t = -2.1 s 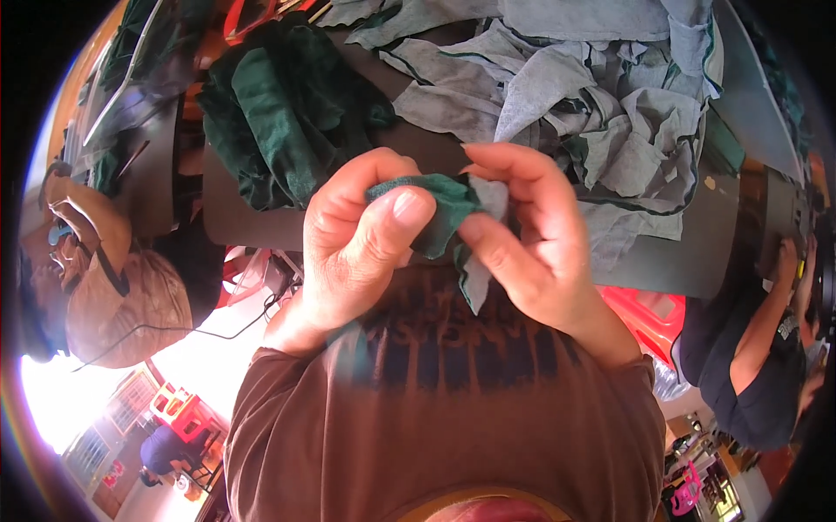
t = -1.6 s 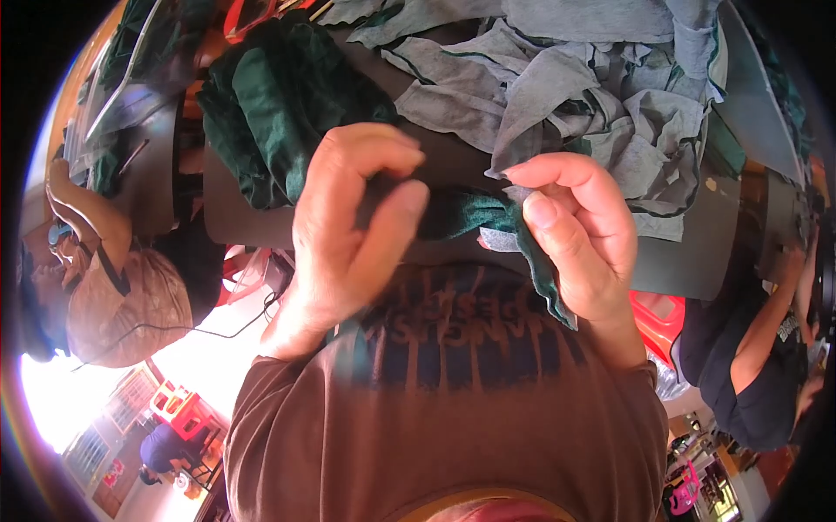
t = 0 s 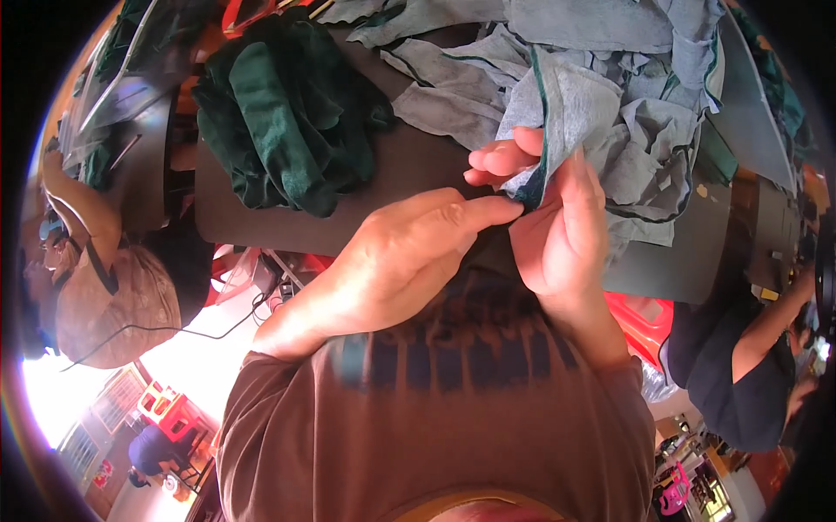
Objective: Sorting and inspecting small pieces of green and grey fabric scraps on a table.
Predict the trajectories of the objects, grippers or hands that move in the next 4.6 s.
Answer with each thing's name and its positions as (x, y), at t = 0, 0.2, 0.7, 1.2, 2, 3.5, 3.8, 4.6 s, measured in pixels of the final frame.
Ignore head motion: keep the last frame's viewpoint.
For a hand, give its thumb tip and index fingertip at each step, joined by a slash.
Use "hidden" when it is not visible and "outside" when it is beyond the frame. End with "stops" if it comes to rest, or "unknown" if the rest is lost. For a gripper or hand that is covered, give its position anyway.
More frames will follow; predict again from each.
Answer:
green and grey fabric sleeve: (555, 130) (565, 130) (493, 116) (512, 153) (563, 201) (514, 195) (515, 202) (511, 224)
left hand: (460, 234)/(515, 207) (448, 229)/(508, 187) (464, 281)/(485, 161) (457, 306)/(508, 191) (488, 368)/(538, 238) (486, 306)/(533, 211) (474, 271)/(521, 232) (496, 285)/(527, 260)
right hand: (578, 157)/(513, 134) (589, 165)/(520, 129) (485, 207)/(489, 191) (470, 241)/(491, 232) (555, 232)/(488, 182) (534, 212)/(465, 188) (474, 225)/(443, 184) (496, 243)/(466, 193)

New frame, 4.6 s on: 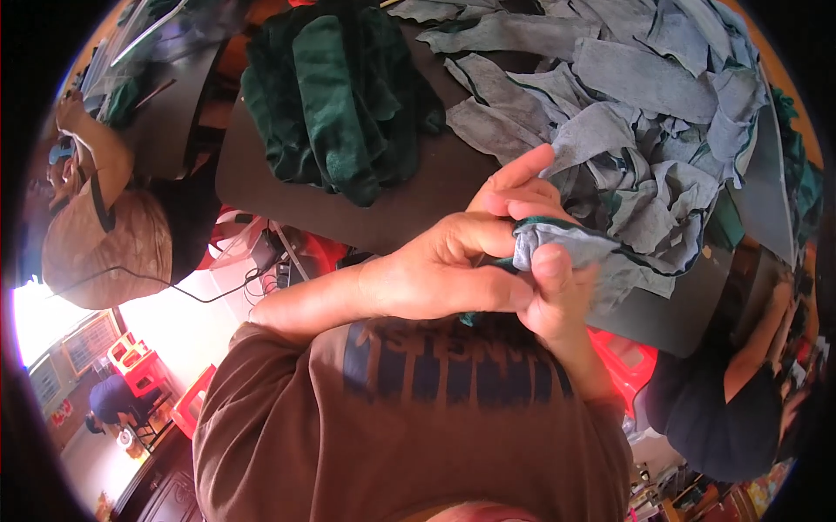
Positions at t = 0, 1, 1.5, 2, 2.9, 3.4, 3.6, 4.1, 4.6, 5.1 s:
green and grey fabric sleeve: (546, 243) (516, 258) (513, 269) (501, 246) (512, 233) (507, 232) (512, 232) (514, 245) (513, 252) (520, 274)
left hand: (520, 296)/(553, 278) (509, 300)/(539, 277) (507, 311)/(528, 290) (509, 268)/(519, 251) (498, 221)/(518, 204) (513, 229)/(516, 212) (512, 245)/(521, 221) (509, 250)/(517, 226) (507, 259)/(521, 226) (507, 258)/(526, 221)
right hand: (530, 257)/(511, 206) (538, 267)/(541, 231) (534, 279)/(557, 253) (523, 269)/(555, 254) (521, 263)/(548, 262) (531, 255)/(554, 232) (540, 248)/(562, 229) (536, 266)/(561, 248) (534, 273)/(561, 257) (537, 262)/(576, 246)

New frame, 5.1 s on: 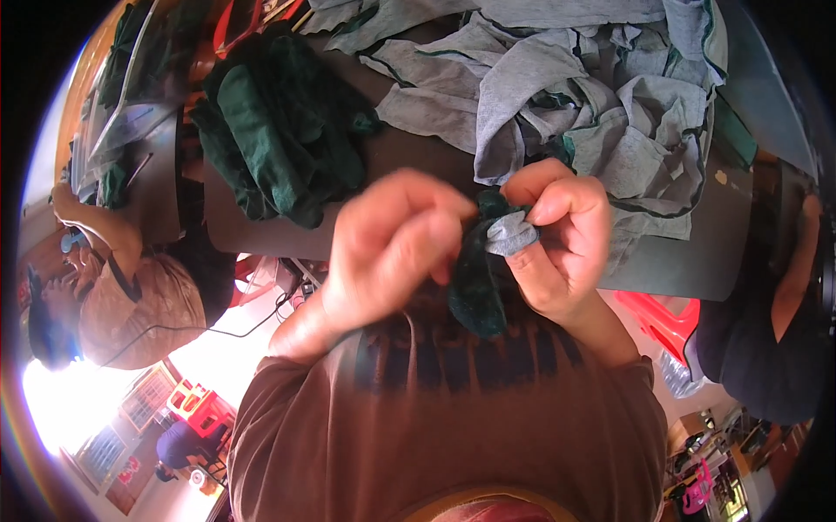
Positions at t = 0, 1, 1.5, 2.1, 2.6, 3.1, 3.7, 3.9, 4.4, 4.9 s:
green and grey fabric sleeve: (490, 254) (452, 218) (459, 251) (343, 240) (246, 154) (271, 141) stops
grey fabric sleeve with green edge: (520, 76) (520, 76) (520, 76) (520, 76) (520, 76) (520, 76) (526, 83) (508, 130) (466, 211) (561, 220)
left hand: (457, 244)/(471, 199) (400, 195)/(404, 193) (386, 269)/(385, 166) (292, 250)/(284, 192) (295, 127)/(255, 75) (297, 120)/(260, 71) (487, 124)/(498, 68) (470, 146)/(491, 83) (392, 241)/(467, 161) (449, 240)/(467, 201)
right hand: (498, 240)/(535, 213) (508, 225)/(502, 184) (528, 235)/(533, 229) (457, 269)/(449, 217) (351, 258)/(331, 208) (449, 365)/(426, 340) outside (636, 401)/(693, 372) (566, 196)/(586, 118) (704, 199)/(681, 143)

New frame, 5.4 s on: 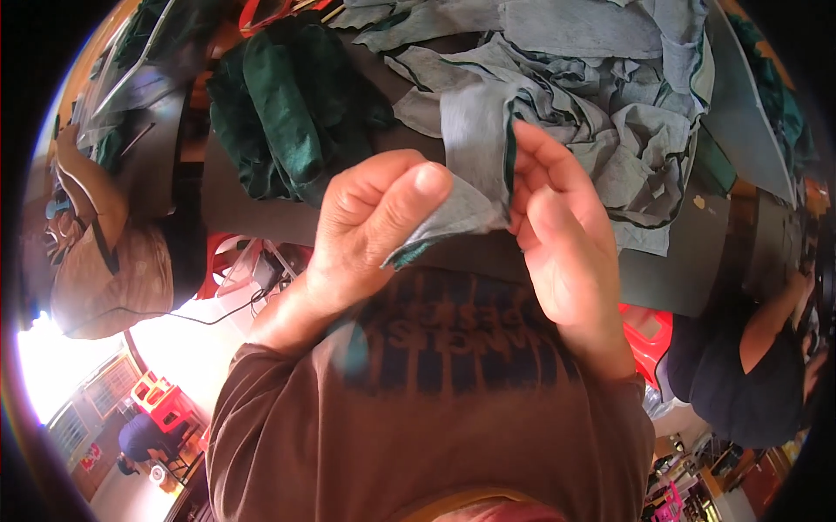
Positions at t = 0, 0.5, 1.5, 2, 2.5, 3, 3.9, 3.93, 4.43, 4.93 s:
grey fabric sleeve with green edge: (473, 176) (542, 192) (442, 237) (484, 203) (434, 181) (501, 201) (483, 221) (486, 220) (506, 192) (505, 181)
left hand: (425, 178)/(445, 193) (463, 218)/(451, 222) (427, 187)/(453, 220) (420, 213)/(449, 193) (399, 155)/(413, 158) (444, 187)/(466, 159) (462, 251)/(477, 231) (466, 257)/(479, 235) (450, 216)/(442, 182) (452, 228)/(449, 215)
right hand: (566, 183)/(528, 115) (586, 180)/(584, 165) (463, 246)/(456, 214) (505, 230)/(514, 197) (457, 261)/(475, 235) (527, 184)/(531, 197) (535, 169)/(487, 180) (533, 168)/(489, 174) (514, 195)/(519, 161) (510, 178)/(526, 155)

